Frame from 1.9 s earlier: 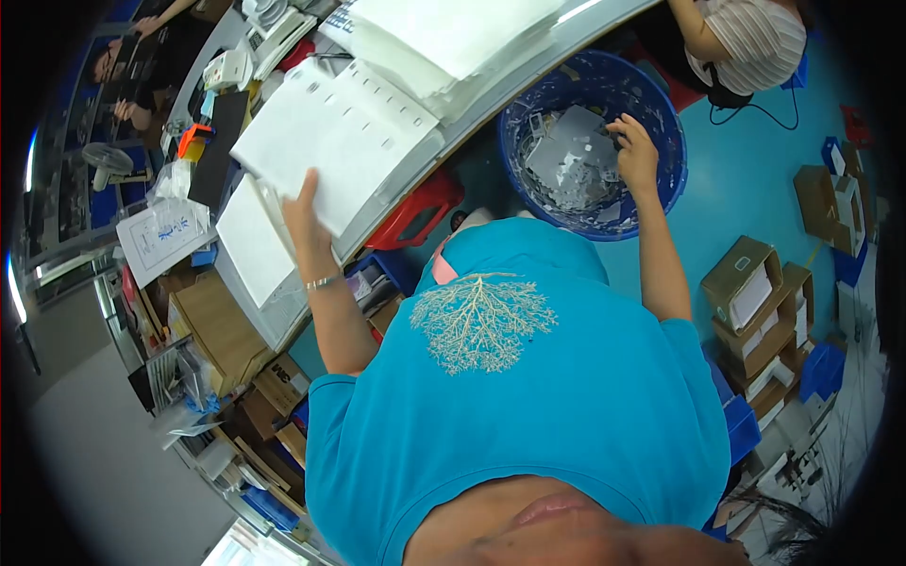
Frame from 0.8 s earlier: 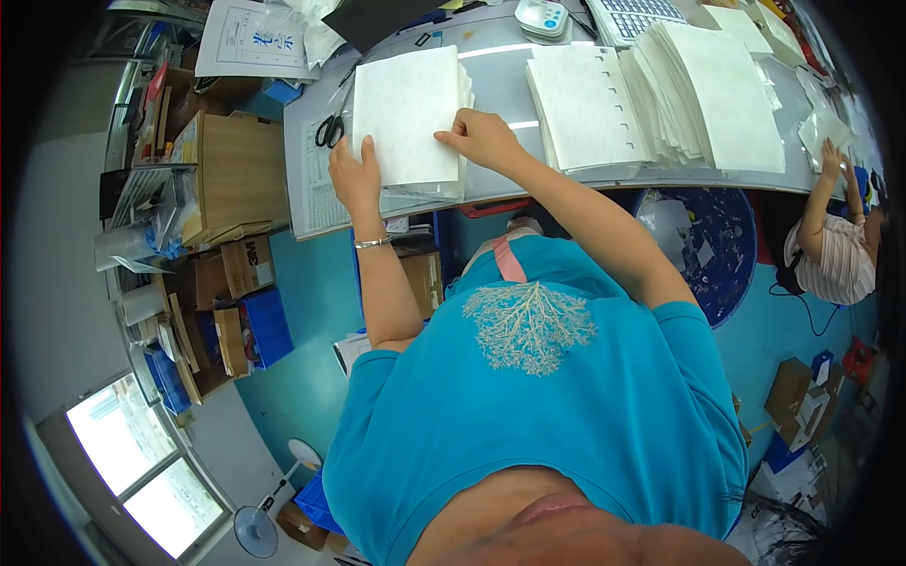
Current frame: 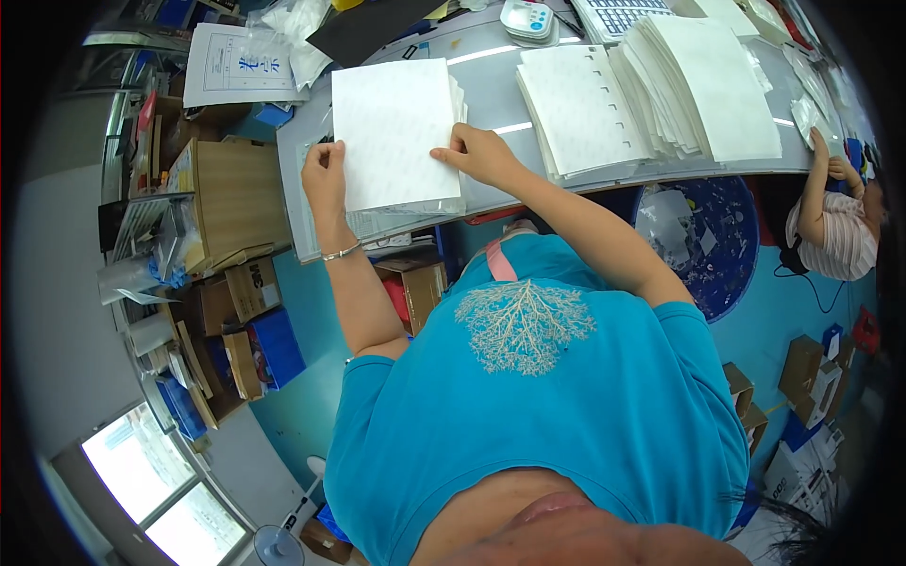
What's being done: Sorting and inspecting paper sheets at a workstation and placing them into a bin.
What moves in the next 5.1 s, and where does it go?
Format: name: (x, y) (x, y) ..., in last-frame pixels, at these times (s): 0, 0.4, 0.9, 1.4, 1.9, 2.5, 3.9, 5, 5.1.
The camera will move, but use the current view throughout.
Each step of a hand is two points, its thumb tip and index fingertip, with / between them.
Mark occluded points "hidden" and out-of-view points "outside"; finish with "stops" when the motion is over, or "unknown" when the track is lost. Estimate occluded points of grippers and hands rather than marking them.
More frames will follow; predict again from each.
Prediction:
white die-cut paper sheet: (396, 134) (398, 136) (404, 123) (393, 132) (437, 96) (685, 219) (743, 301) (734, 269) (734, 268)
left hand: (340, 143)/(339, 151) (356, 152)/(340, 140) (351, 147)/(335, 133) (335, 134)/(333, 137) (372, 112)/(370, 101) (657, 198)/(646, 183) (732, 281)/(719, 265) (721, 245)/(708, 228) (727, 248)/(714, 232)
right hand: (435, 154)/(462, 155) (431, 157)/(461, 158) (424, 154)/(445, 147) (419, 157)/(439, 149) (505, 94)/(510, 103) (762, 198)/(728, 172) (775, 296)/(769, 287) (766, 288)/(762, 272) (756, 280)/(753, 266)

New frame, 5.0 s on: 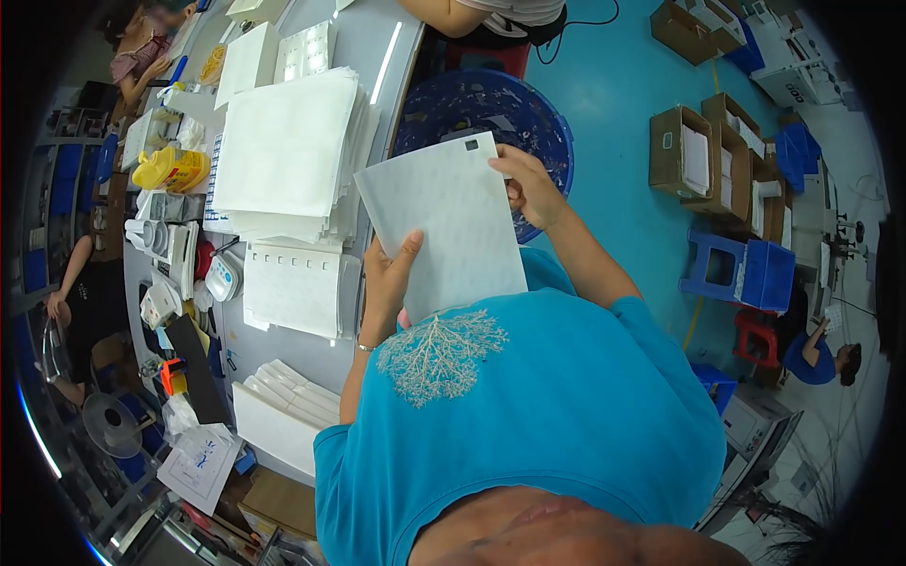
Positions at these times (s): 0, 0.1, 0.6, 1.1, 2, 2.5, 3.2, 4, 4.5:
white die-cut paper sheet: (446, 224) (448, 218) (461, 205) (448, 214) (451, 215) (449, 220) (438, 210) (443, 211) (438, 218)
left hand: (417, 231)/(409, 221) (421, 225)/(415, 216) (436, 209)/(427, 202) (422, 223)/(416, 216) (426, 221)/(417, 208) (418, 235)/(411, 224) (409, 222)/(400, 212) (412, 225)/(403, 215) (415, 235)/(407, 224)
right hand: (499, 158)/(481, 155) (489, 166)/(477, 158) (517, 148)/(500, 152) (482, 182)/(474, 189) (486, 191)/(484, 194) (485, 184)/(474, 197) (504, 153)/(490, 164) (496, 203)/(489, 211) (481, 212)/(475, 215)

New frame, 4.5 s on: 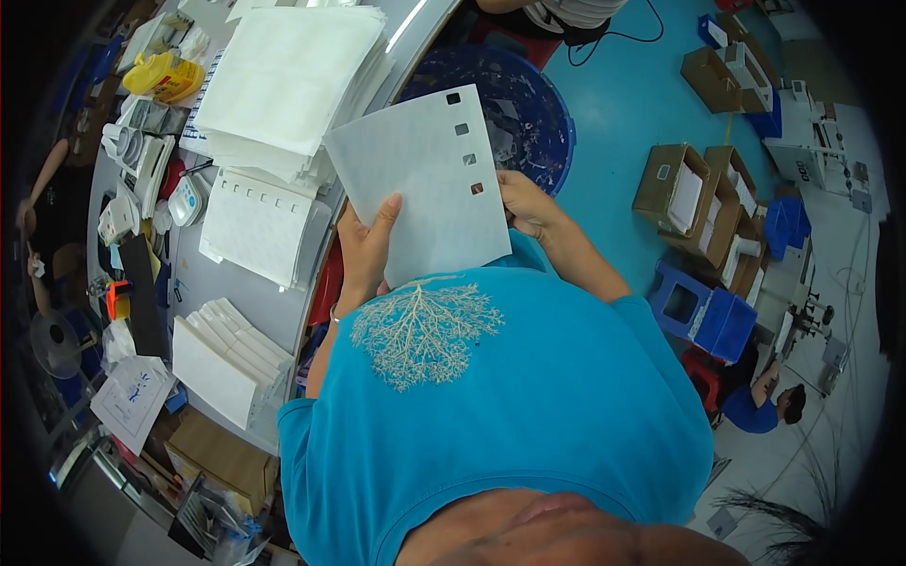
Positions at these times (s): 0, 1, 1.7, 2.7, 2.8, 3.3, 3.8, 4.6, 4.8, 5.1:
white die-cut paper sheet: (423, 184) (427, 175) (408, 157) (390, 156) (298, 201) (239, 218) stops
left hand: (399, 196)/(391, 183) (405, 213)/(401, 201) (402, 200)/(391, 188) (407, 211)/(387, 197) (346, 250)/(331, 239) (235, 284)/(206, 299) (524, 184)/(525, 141) (389, 360)/(377, 355) (417, 367)/(409, 364) (428, 393)/(426, 390)
right hand: (471, 189)/(463, 191) (490, 208)/(478, 201) (501, 180)/(486, 187) (503, 172)/(497, 175) (506, 147)/(503, 148) (513, 122)/(507, 109) (554, 97)/(511, 94) (456, 184)/(464, 195) (378, 225)/(391, 237) (272, 302)/(287, 304)

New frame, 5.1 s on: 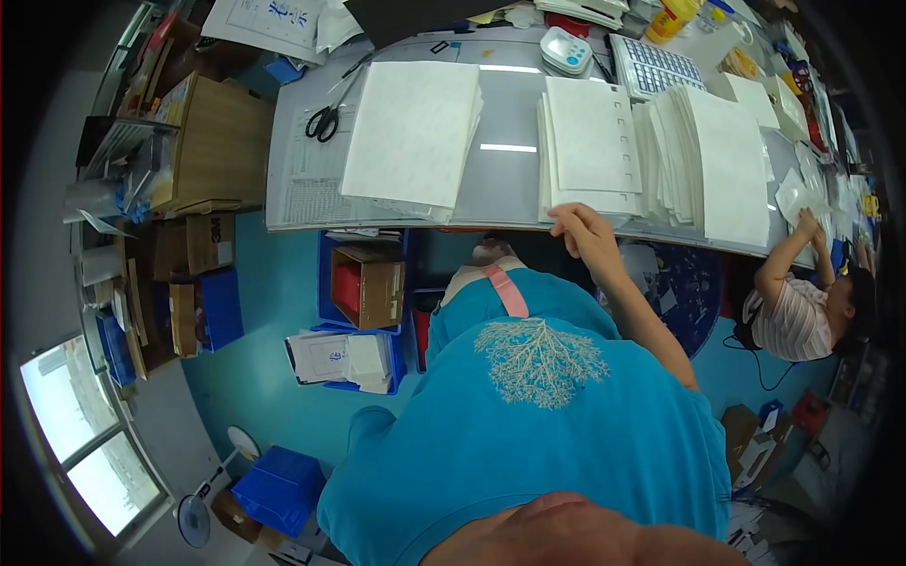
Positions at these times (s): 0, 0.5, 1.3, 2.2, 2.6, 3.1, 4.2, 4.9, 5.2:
white die-cut paper sheet: (412, 133) (409, 134) (412, 133) (534, 157) (654, 282) (683, 340) (686, 352) stops
left hand: (417, 358)/(415, 354) (346, 155)/(342, 145) (360, 158)/(354, 144) (462, 171)/(462, 156) (625, 252)/(621, 239) (681, 314)/(673, 291) (685, 324)/(680, 311) (684, 324)/(675, 309) (691, 328)/(680, 313)
right hand: (562, 212)/(557, 226) (454, 163)/(467, 163) unknown

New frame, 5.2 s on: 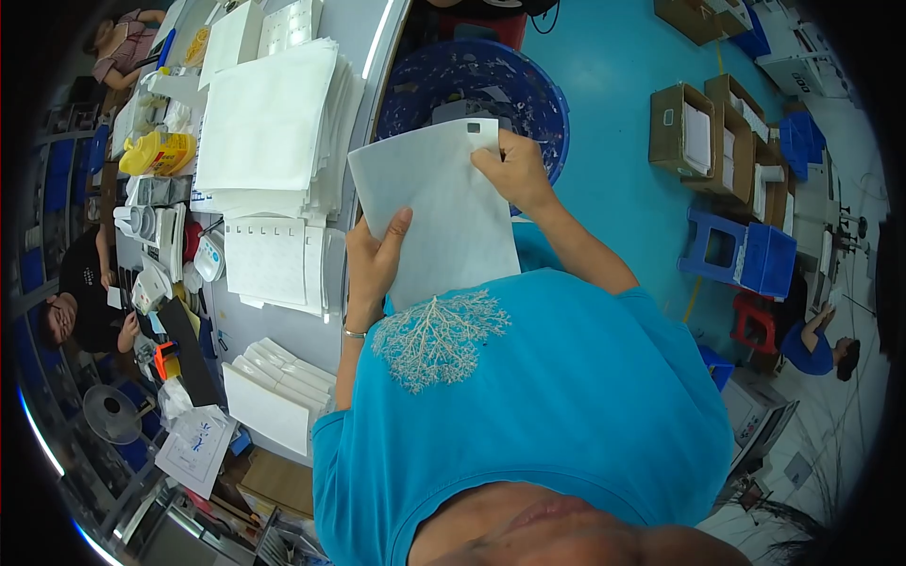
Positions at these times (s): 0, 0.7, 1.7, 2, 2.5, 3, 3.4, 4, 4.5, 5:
white die-cut paper sheet: (439, 211) (424, 184) (424, 178) (422, 180) (413, 186) (418, 180) (422, 177) (421, 167) (421, 170) (413, 186)
left hand: (407, 211)/(403, 206) (387, 190)/(389, 184) (388, 180)/(388, 170) (385, 183)/(386, 175) (398, 217)/(399, 209) (404, 213)/(404, 205) (409, 216)/(407, 206) (408, 202)/(407, 194) (408, 205)/(409, 201) (415, 234)/(412, 222)
right hand: (477, 152)/(471, 142) (471, 144)/(460, 150) (485, 135)/(466, 141) (472, 159)/(461, 165) (464, 182)/(453, 175) (481, 174)/(469, 179) (472, 180)/(462, 183) (482, 184)/(472, 179) (490, 198)/(478, 191) (483, 194)/(470, 192)

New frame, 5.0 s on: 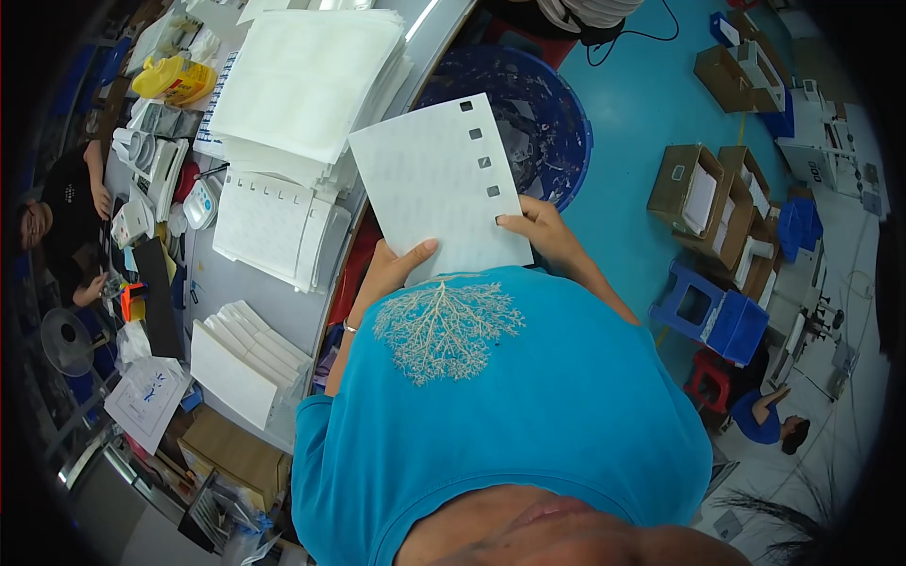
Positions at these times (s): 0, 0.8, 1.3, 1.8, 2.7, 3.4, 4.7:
white die-cut paper sheet: (442, 188) (441, 173) (447, 177) (446, 167) (231, 284) (268, 225) (268, 225)
left hand: (436, 238)/(429, 223) (442, 231)/(431, 213) (453, 237)/(447, 226) (448, 217)/(440, 203) (257, 313)/(237, 312) (232, 390)/(218, 404) (235, 390)/(230, 392)
right hand: (506, 214)/(493, 208) (522, 208)/(505, 210) (510, 234)/(496, 224) (527, 211)/(512, 208) (517, 152)/(503, 150) (275, 313)/(278, 309) (254, 362)/(252, 356)

